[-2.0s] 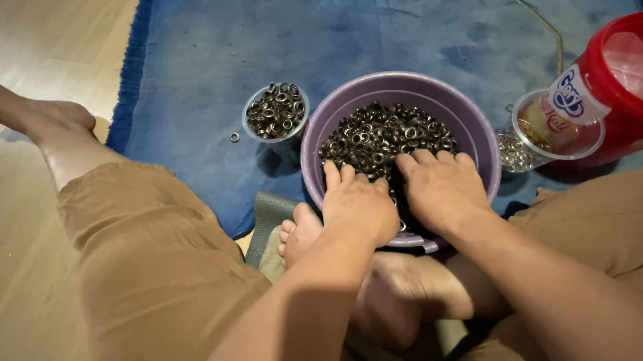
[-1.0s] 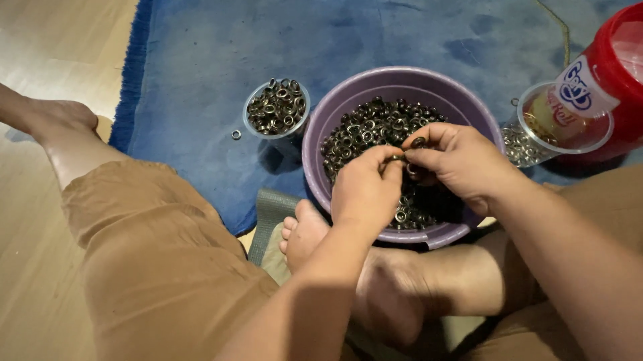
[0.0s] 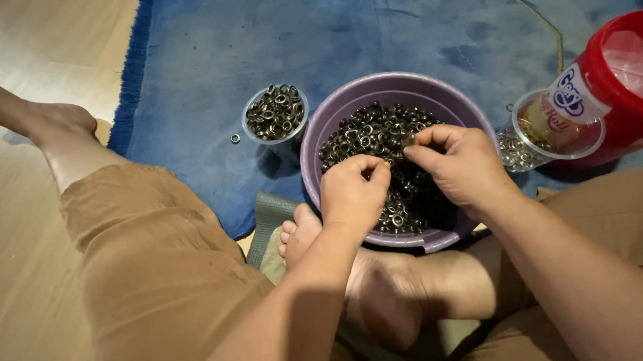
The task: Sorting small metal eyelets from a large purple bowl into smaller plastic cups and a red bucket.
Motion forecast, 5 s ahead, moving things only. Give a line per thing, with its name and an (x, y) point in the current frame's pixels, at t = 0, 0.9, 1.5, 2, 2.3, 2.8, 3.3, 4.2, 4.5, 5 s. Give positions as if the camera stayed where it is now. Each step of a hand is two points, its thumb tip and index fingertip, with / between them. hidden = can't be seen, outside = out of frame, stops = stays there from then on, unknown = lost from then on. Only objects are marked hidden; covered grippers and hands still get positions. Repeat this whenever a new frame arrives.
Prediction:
small brass eyelet: hidden hidden hidden (395, 173) (403, 160) (539, 107) hidden hidden hidden hidden
small metal eyelet: hidden hidden hidden hidden hidden hidden hidden (390, 183) (391, 177) (468, 152)
left hand: (385, 168)/(388, 167) (381, 174)/(388, 177) (386, 199)/(393, 193) (387, 188)/(393, 186) (389, 184)/(393, 176) (388, 185)/(398, 180) (399, 182)/(397, 195) (385, 175)/(380, 155) (385, 171)/(388, 150) (383, 189)/(385, 190)
right hand: (410, 153)/(407, 147) (514, 107)/(505, 98) (409, 195)/(401, 179) (406, 179)/(400, 176) (413, 166)/(402, 153) (537, 99)/(556, 91) (536, 102)/(539, 103) (385, 192)/(383, 179) (391, 184)/(387, 177) (473, 141)/(480, 146)

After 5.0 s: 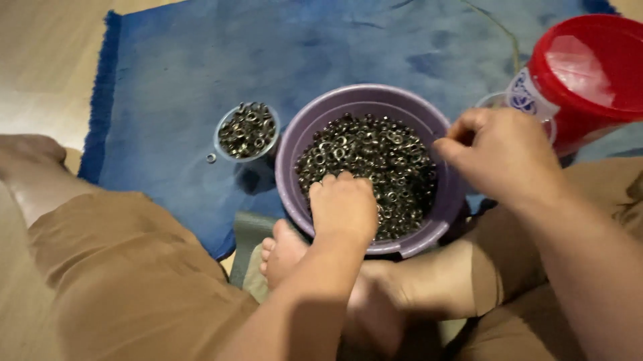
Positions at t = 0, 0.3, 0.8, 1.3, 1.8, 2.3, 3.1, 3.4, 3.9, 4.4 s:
small metal eyelet: (435, 156) (482, 136) hidden hidden hidden hidden hidden hidden hidden hidden
left hand: (361, 196)/(363, 197) (353, 206)/(365, 209) (349, 208)/(354, 207) (390, 199)/(389, 203) (385, 188)/(390, 185) (382, 187)/(389, 186) (375, 211)/(373, 214) (382, 207)/(384, 203) (389, 201)/(394, 202) (394, 222)/(391, 221)
right hand: (438, 145)/(446, 149) (493, 140)/(494, 151) (508, 131)/(509, 123) (405, 212)/(399, 200) (399, 190)/(395, 187) (393, 193)/(389, 190) (525, 120)/(521, 122) (506, 110)/(508, 114) (403, 214)/(399, 206) (404, 211)/(404, 210)

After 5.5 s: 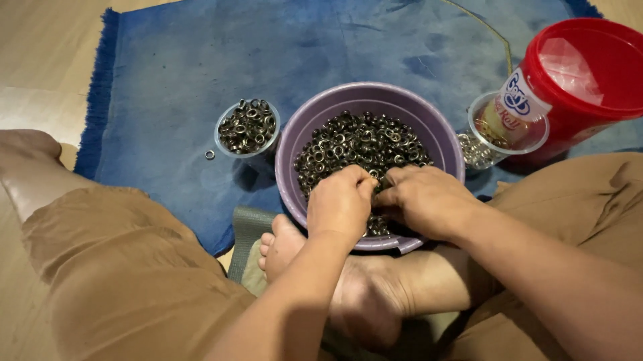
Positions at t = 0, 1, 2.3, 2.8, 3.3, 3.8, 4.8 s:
left hand: (372, 182)/(372, 186) (381, 201)/(385, 175) (363, 176)/(363, 169) (361, 173)/(363, 163) (367, 173)/(372, 177) (363, 180)/(357, 171) (352, 179)/(340, 173)
right hand: (385, 214)/(384, 212) (422, 153)/(422, 150) (375, 204)/(363, 199) (375, 185)/(370, 181) (378, 173)/(374, 178) (510, 106)/(511, 114) (373, 203)/(362, 169)

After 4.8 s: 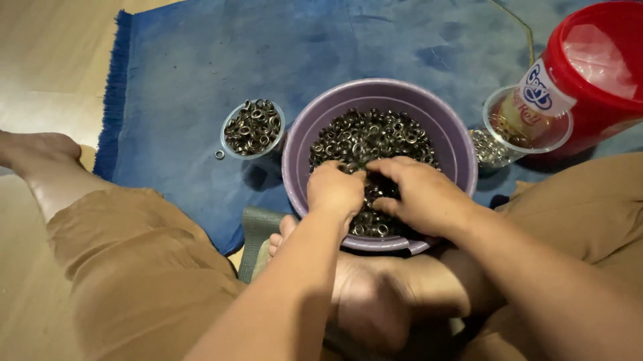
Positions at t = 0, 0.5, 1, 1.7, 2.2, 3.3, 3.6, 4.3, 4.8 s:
small metal eyelet: hidden (361, 162) (381, 165) (382, 169) hidden hidden hidden hidden hidden
small metal eyelet: hidden hidden hidden hidden hidden (393, 186) (389, 170) (389, 166) hidden
left hand: (357, 177)/(346, 171) (372, 169)/(362, 154) (383, 167)/(385, 160) (379, 173)/(379, 166) (370, 175)/(366, 156) (383, 184)/(385, 178) (381, 178)/(379, 169) (381, 174)/(380, 177) (375, 189)/(347, 168)
right hand: (378, 202)/(368, 167) (390, 163)/(381, 157) (388, 167)/(373, 159) (387, 174)/(380, 164) (425, 134)/(423, 132) (405, 185)/(400, 180) (405, 168)/(396, 160) (397, 166)/(389, 156) (399, 189)/(389, 161)

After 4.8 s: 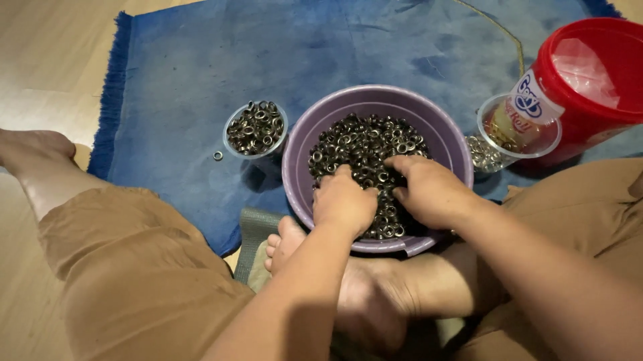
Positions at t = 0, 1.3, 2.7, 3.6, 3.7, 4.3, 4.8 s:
left hand: (373, 191)/(346, 171) (388, 185)/(378, 167) (375, 186)/(376, 170) (372, 183)/(367, 174) (370, 184)/(366, 176) (372, 187)/(345, 171) (384, 185)/(385, 176)
right hand: (398, 191)/(387, 164) (396, 178)/(382, 161) (391, 182)/(386, 162) (509, 132)/(483, 121) (504, 132)/(482, 119) (459, 128)/(441, 123) (397, 191)/(387, 181)

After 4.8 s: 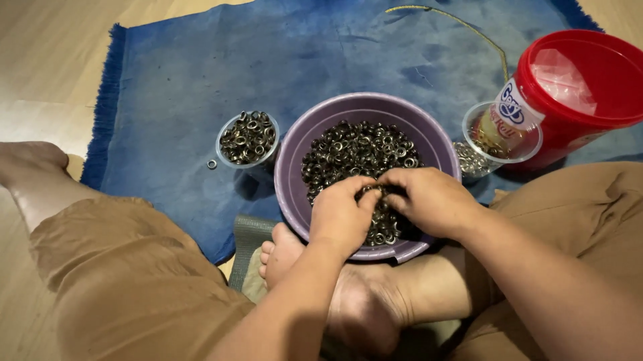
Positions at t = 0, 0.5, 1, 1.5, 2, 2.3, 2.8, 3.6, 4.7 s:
left hand: (376, 192)/(376, 183) (368, 187)/(369, 183) (373, 190)/(369, 181) (375, 189)/(377, 185) (374, 198)/(376, 193) (371, 184)/(371, 180) (370, 194)/(360, 187) (379, 198)/(376, 189) (378, 204)/(369, 200)
right hand: (388, 198)/(378, 188) (381, 186)/(375, 180) (380, 185)/(368, 180) (376, 200)/(371, 198) (402, 198)/(388, 191) (382, 194)/(378, 192) (389, 196)/(389, 193) (381, 179)/(380, 183) (383, 226)/(384, 208)

